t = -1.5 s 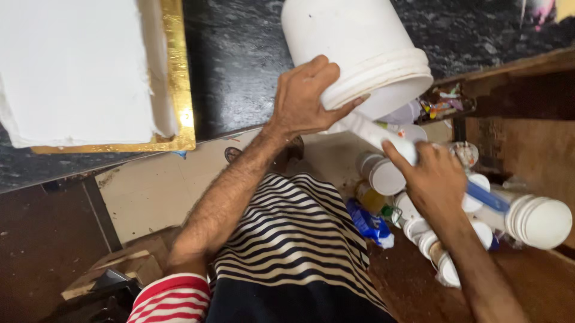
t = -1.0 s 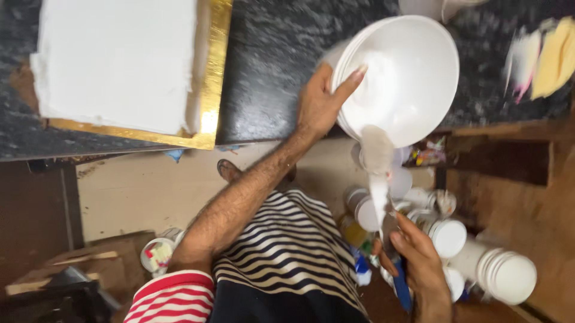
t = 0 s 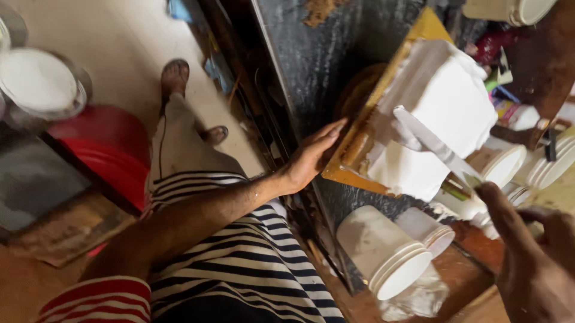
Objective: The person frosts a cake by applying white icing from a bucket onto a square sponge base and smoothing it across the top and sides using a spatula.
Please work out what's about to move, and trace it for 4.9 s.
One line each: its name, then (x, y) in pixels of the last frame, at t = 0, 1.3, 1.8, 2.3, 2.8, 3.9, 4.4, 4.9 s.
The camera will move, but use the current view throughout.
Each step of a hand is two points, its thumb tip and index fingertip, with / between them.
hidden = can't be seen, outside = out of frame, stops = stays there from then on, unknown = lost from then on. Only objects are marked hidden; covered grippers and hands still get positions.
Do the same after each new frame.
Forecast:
large white icing bucket: (385, 251) (385, 251) (385, 251) (385, 251) (385, 251) (398, 218) (401, 220) (402, 227)
blue-handled icing spatula: (467, 175) (431, 114) (400, 154) (406, 149) (433, 201) (416, 304) (405, 273) (380, 312)
square frosted cake on gold board: (424, 115) (403, 84) (402, 93) (397, 99) (410, 80) (482, 133) stops
left hand: (331, 134)/(344, 119) (337, 102)/(360, 104) (337, 95)/(365, 103) (338, 86)/(368, 90) (312, 27)/(342, 24) (417, 257)/(453, 243) (417, 258)/(450, 239) (408, 260)/(441, 251)
right hand: (513, 231)/(488, 189) (472, 149)/(435, 117) (430, 186)/(410, 156) (434, 182)/(414, 153) (456, 223)/(435, 198) outside/(419, 305) (391, 280)/(411, 275) outside/(383, 313)

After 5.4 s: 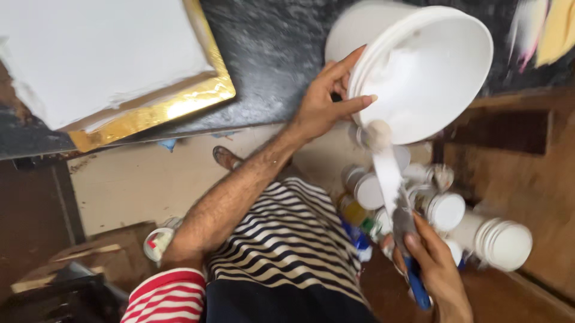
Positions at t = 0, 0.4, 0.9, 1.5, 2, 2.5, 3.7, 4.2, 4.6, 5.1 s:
large white icing bucket: (411, 70) (388, 79) (388, 79) (388, 79) (388, 79) (388, 79) (388, 79) outside (407, 3) outside
blue-handled icing spatula: (400, 214) (464, 161) outside (189, 16) (208, 34) (205, 17) (419, 29) (441, 162) (431, 52) (386, 176)
square frosted cake on gold board: (108, 52) (79, 65) (45, 34) (107, 1) (120, 3) outside outside stops
left hand: (374, 109)/(372, 53) (227, 116)/(195, 79) (133, 99)/(152, 71) (148, 68)/(182, 38) (145, 69)/(175, 36) (151, 58)/(180, 24) (278, 74)/(287, 64) outside (365, 15)/outside outside
right hand: (407, 239)/(401, 213) (463, 193)/(455, 165) (366, 4)/outside (203, 14)/outside (226, 35)/(195, 33) (215, 6)/(196, 11) (418, 70)/(416, 28) (440, 207)/(439, 159) (436, 60)/(419, 78) (386, 191)/(375, 194)

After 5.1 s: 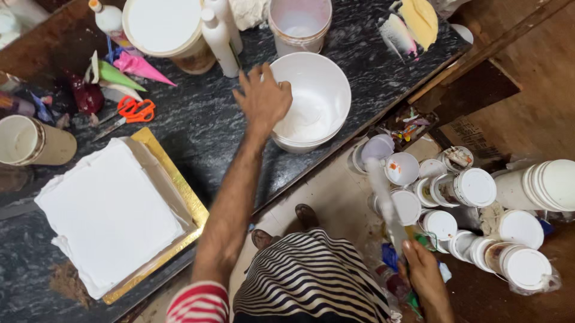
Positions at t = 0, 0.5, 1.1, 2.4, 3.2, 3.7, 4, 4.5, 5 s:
blue-handled icing spatula: (395, 229) (438, 211) (370, 151) hidden hidden hidden hidden hidden (353, 41)
crumpled brown rag: (68, 284) (68, 284) (68, 284) (68, 284) (51, 269) (68, 281) (31, 310) (34, 322) (39, 300)
left hand: (287, 81)/(263, 60) (318, 140)/(355, 122) (250, 225)/(235, 193) (249, 234)/(238, 216) (63, 267)/(47, 268) (44, 282)/(50, 279) (12, 322)/(15, 306) outside/(17, 320) outside/(35, 290)
right hand: (404, 243)/(397, 250) (433, 229)/(427, 234) (358, 216)/(349, 186) (305, 169)/(295, 148) (230, 253)/(228, 233) (216, 263)/(217, 244) (217, 255)/(216, 238) (238, 243)/(237, 225) (256, 240)/(257, 219)

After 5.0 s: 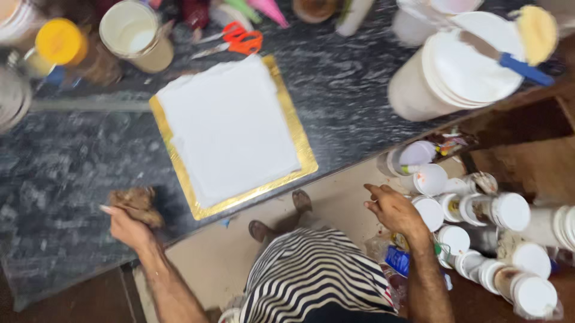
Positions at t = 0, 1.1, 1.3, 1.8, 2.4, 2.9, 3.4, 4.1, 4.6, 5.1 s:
square frosted cake on gold board: (234, 133) (234, 133) (234, 133) (234, 133) (234, 133) (234, 133) (234, 133) (243, 126) stops
crumpled brown rag: (137, 205) (189, 177) (195, 183) (185, 182) (203, 226) (165, 258) (131, 212) (140, 195) stops
long black-handled palette knife: hidden outside outside outside (350, 119) (222, 243) (302, 196) (362, 140) (340, 132) (286, 149)
left hand: (102, 205)/(129, 194) (204, 174)/(182, 172) (206, 179)/(185, 177) (195, 176)/(178, 176) (183, 227)/(193, 213) (165, 241)/(163, 235) (116, 196)/(111, 209) (205, 184)/(212, 168) (245, 203)/(225, 174) (266, 201)/(237, 184)
right hand: (366, 204)/(368, 184) outside outside unknown

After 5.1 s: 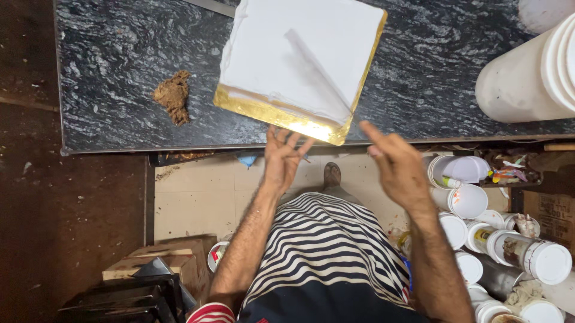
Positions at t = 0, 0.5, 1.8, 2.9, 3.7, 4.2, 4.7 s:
square frosted cake on gold board: (299, 58) (304, 66) (306, 68) (302, 66) (308, 64) (299, 65) (306, 66)
long black-handled palette knife: (340, 97) (418, 97) (413, 110) outside (439, 117) (376, 93) (292, 135)
left hand: (296, 149)/(273, 123) (246, 135)/(264, 112) (256, 143)/(267, 113) (289, 152)/(299, 139) (236, 128)/(267, 118) (254, 140)/(266, 115) (263, 142)/(272, 114)
right hand: (368, 150)/(361, 125) (428, 147)/(431, 123) (425, 159)/(427, 135) (567, 155)/outside (441, 172)/(449, 146) (393, 138)/(390, 113) (330, 173)/(317, 145)

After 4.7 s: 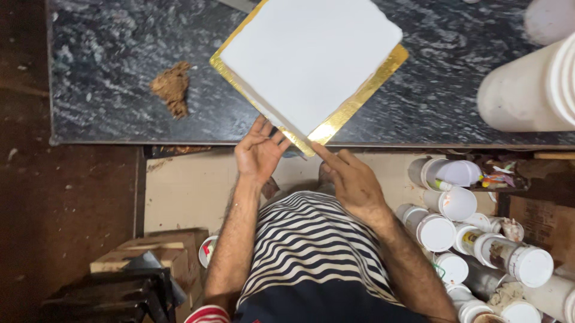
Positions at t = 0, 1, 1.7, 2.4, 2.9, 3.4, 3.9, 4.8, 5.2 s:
long black-handled palette knife: (292, 130) (532, 199) (448, 45) (376, 47) (293, 98) (391, 61) (320, 92) (374, 100) (325, 124)
left hand: (263, 136)/(272, 108) (280, 139)/(282, 107) (243, 120)/(248, 106) (241, 119)/(246, 104) (242, 118)/(247, 103) (243, 118)/(245, 104) (245, 116)/(249, 103) (250, 120)/(251, 104) (285, 136)/(274, 115)
right hand: (330, 170)/(319, 141) (495, 243)/(520, 227) (429, 111)/(445, 69) (388, 83)/(386, 62) (322, 131)/(310, 109) (407, 102)/(406, 78) (345, 129)/(338, 106) (393, 145)/(392, 120) (359, 170)/(348, 146)

